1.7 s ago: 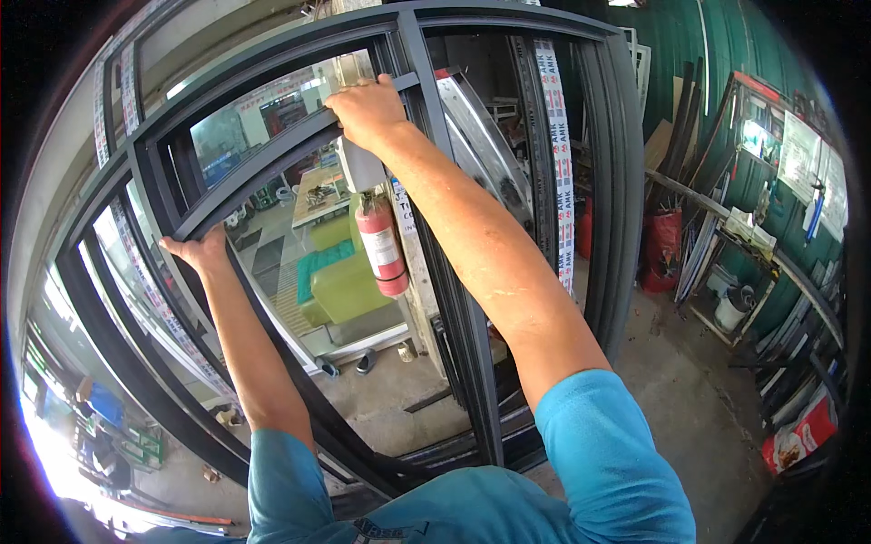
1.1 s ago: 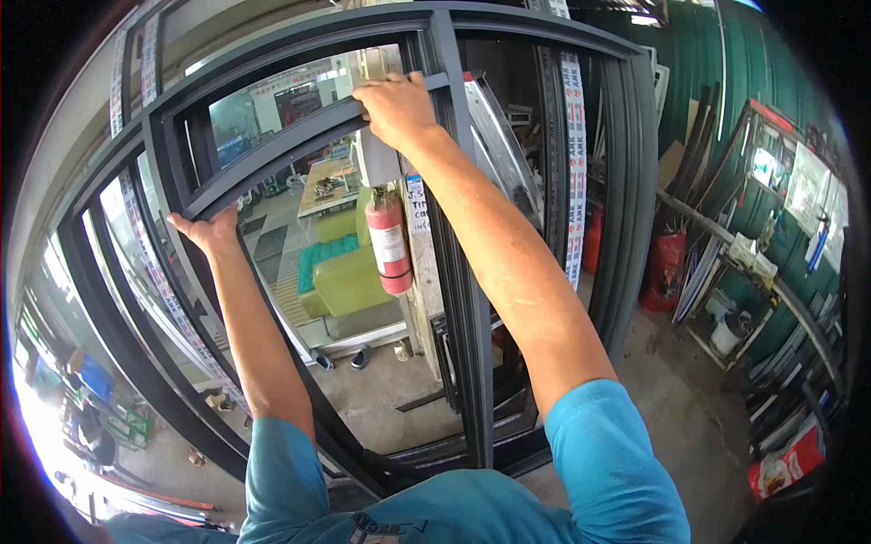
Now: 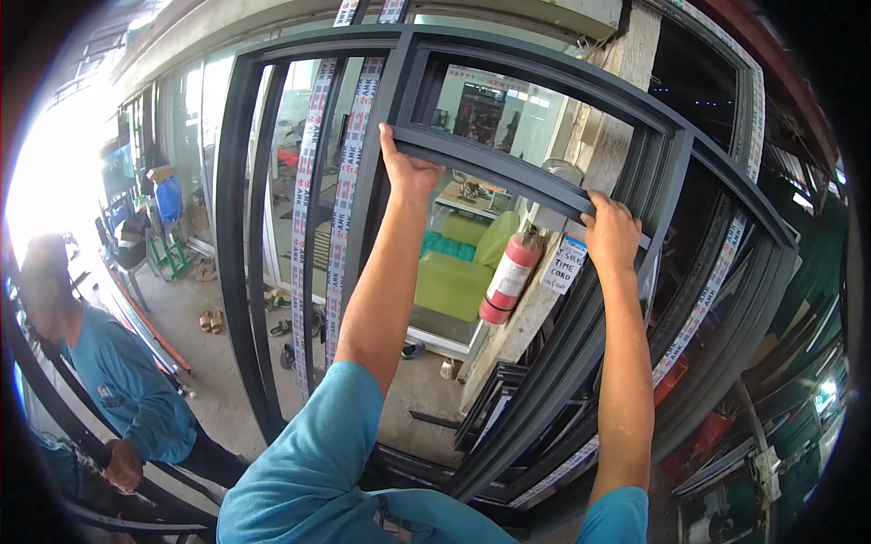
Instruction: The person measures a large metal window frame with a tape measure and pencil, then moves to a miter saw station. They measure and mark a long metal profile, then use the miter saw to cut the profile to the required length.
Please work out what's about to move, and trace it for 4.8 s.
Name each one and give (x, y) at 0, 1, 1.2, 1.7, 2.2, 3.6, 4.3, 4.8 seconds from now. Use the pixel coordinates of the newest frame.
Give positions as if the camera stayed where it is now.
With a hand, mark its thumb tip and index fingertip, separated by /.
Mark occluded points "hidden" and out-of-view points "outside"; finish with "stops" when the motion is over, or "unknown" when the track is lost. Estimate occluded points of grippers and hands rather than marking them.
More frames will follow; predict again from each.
dark gray aluminum crossbar: (510, 169) (521, 185) (514, 184) (512, 214) (511, 213) (519, 216) (515, 214) (511, 210)
left hand: (376, 127)/(416, 124) (374, 138)/(406, 130) (372, 144)/(409, 137) (363, 167)/(396, 164) (364, 165)/(395, 150) (358, 169)/(384, 156) (371, 175)/(398, 187) (372, 188)/(404, 177)
right hand: (590, 216)/(595, 193) (614, 236)/(620, 208) (623, 236)/(626, 212) (613, 276)/(615, 236) (669, 259)/(676, 250) (637, 270)/(634, 263) (644, 271)/(636, 267) (652, 273)/(642, 270)

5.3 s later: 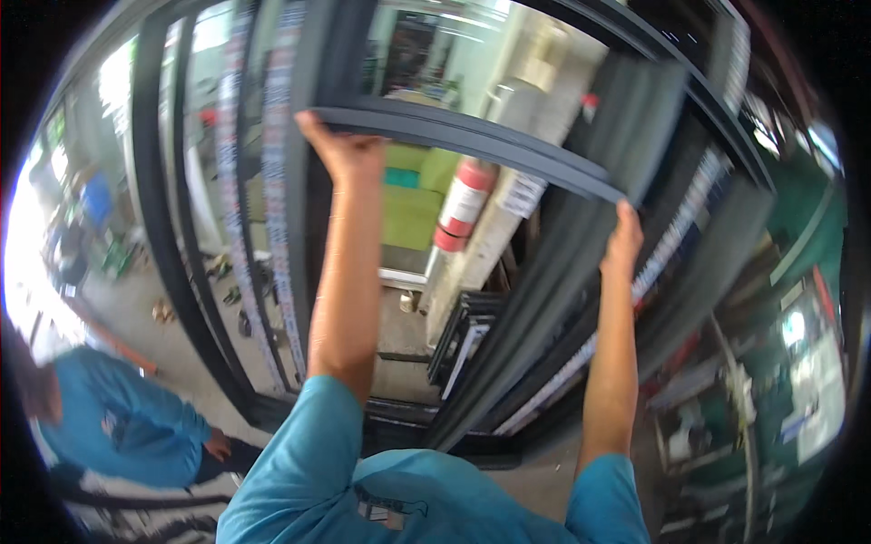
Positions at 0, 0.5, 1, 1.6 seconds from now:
dark gray aluminum crossbar: (476, 137) (467, 132) (497, 145) (481, 129)
left hand: (297, 115)/(340, 100) (290, 104)/(316, 81) (281, 121)/(326, 95) (311, 109)/(361, 81)
right hand: (624, 205)/(617, 200) (638, 210)/(609, 201) (614, 212)/(626, 208) (608, 182)/(610, 149)

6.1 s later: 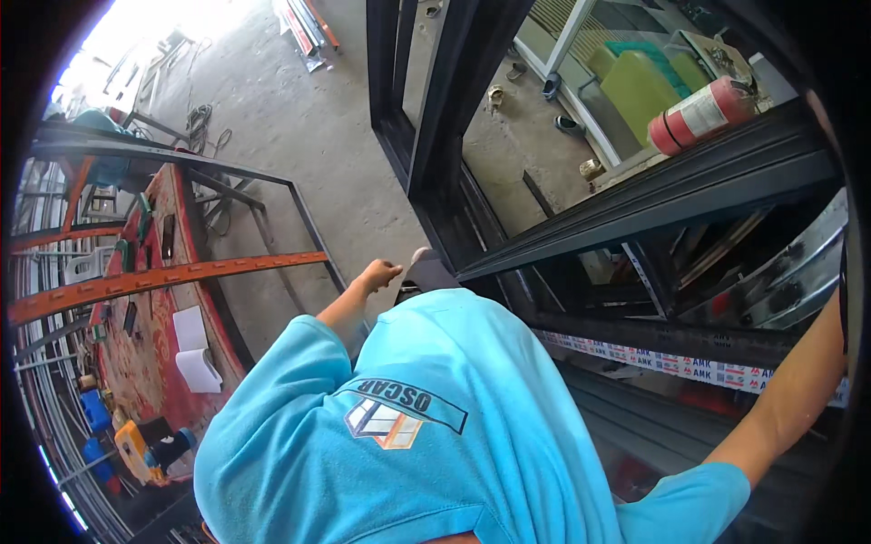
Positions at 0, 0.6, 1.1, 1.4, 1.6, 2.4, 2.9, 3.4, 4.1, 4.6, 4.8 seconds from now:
dark gray aluminum crossbar: hidden (525, 186) (392, 149) (394, 169) (405, 184) (415, 205) (418, 207) (422, 212) (420, 207) (410, 190) (410, 190)
left hand: (404, 265)/(397, 273) (396, 250)/(393, 250) (421, 222)/(421, 234) (434, 241)/(424, 244) (438, 248)/(429, 249) (438, 253)/(433, 252) (436, 249)/(432, 249) (437, 246)/(434, 247) (434, 245)/(426, 245) (417, 242)/(413, 245) (434, 219)/(438, 223)

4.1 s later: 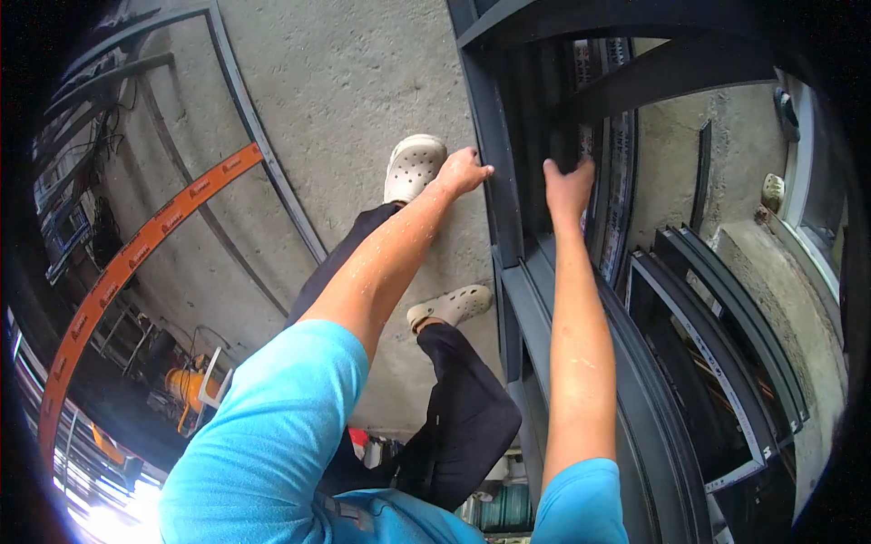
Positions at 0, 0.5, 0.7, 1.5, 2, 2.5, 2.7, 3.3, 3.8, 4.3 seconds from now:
dark gray aluminum crossbar: (498, 163) (491, 141) (491, 141) hidden hidden hidden hidden hidden hidden hidden
dark gray aluminum crossbar: (646, 79) (654, 119) (627, 168) (504, 149) (500, 149) (501, 148) (496, 143) (499, 170) (499, 170) hidden
left hand: (490, 169)/(473, 156) (454, 170)/(445, 162) (526, 204)/(525, 182) (515, 163)/(489, 156) (510, 166)/(480, 149) (512, 164)/(476, 136) (510, 159)/(471, 128) (435, 195)/(417, 192) (247, 391)/(239, 371) (358, 240)/(341, 204)
right hand: (549, 158)/(581, 152) (583, 160)/(599, 163) (539, 246)/(568, 238) (498, 213)/(536, 188) (494, 208)/(528, 188) (498, 203)/(528, 184) (493, 199)/(527, 185) (452, 327)/(471, 309) (453, 480)/(462, 470) (341, 458)/(344, 453)

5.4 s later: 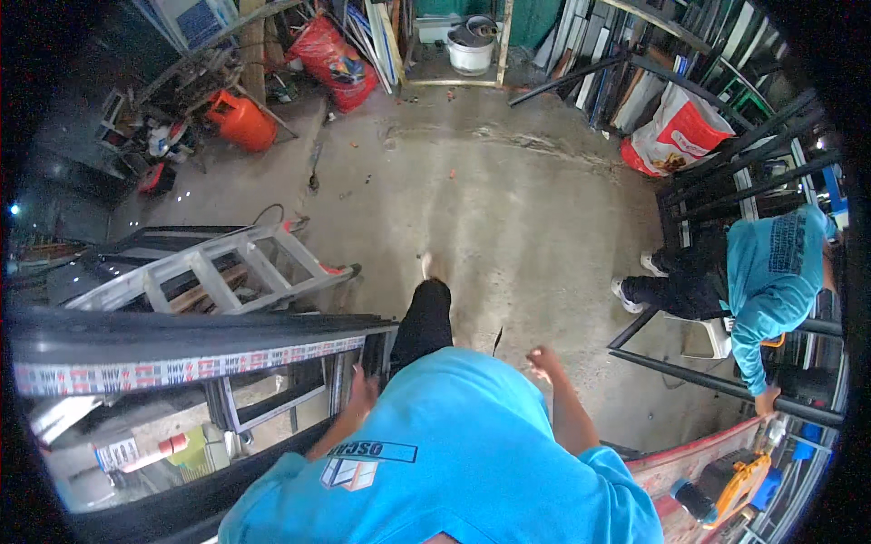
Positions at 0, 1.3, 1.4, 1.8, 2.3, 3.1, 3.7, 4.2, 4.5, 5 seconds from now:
yellow and black tape measure: hidden hidden hidden hidden hidden (552, 42) (536, 97) (519, 101) (506, 111) (523, 108)
left hand: (356, 360)/(378, 369) (444, 67)/(437, 77) (467, 26)/(466, 35) outside outside (554, 34)/(553, 46) (534, 96)/(537, 104) (518, 93)/(525, 111) (528, 117)/(508, 126) (536, 130)/(520, 127)
right hand: (526, 355)/(527, 355) (570, 176)/(568, 178) (575, 155)/(574, 157) (539, 37)/(540, 40) outside (557, 42)/(566, 49) (500, 144)/(512, 173) (519, 107)/(532, 129) (517, 106)/(521, 127) (528, 83)/(537, 116)

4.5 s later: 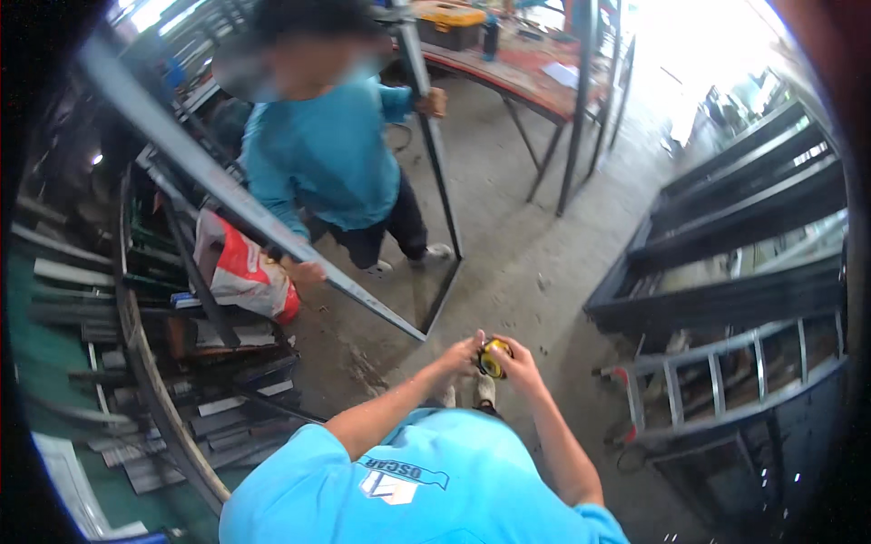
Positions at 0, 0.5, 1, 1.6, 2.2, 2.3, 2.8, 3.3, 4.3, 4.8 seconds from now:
yellow and black tape measure: (494, 358) (462, 360) (519, 410) (608, 393) (697, 260) (691, 255) (647, 348) (593, 425) (554, 441) (561, 479)
left hand: (485, 335)/(493, 349) (460, 336)/(472, 349) (496, 365)/(494, 369) (443, 371)/(436, 372) (456, 380)/(449, 386) (458, 382)/(454, 391) (452, 393)/(473, 410) (432, 386)/(445, 401) (665, 385)/(724, 411) (702, 299)/(707, 331)
right hand: (491, 349)/(489, 336) (448, 373)/(465, 337) (510, 431)/(522, 394) (607, 384)/(608, 384) (704, 241)/(694, 250) (703, 239)/(691, 249) (583, 418)/(577, 426) (592, 407)/(585, 415) (557, 426)/(556, 438) (559, 460)/(556, 470)

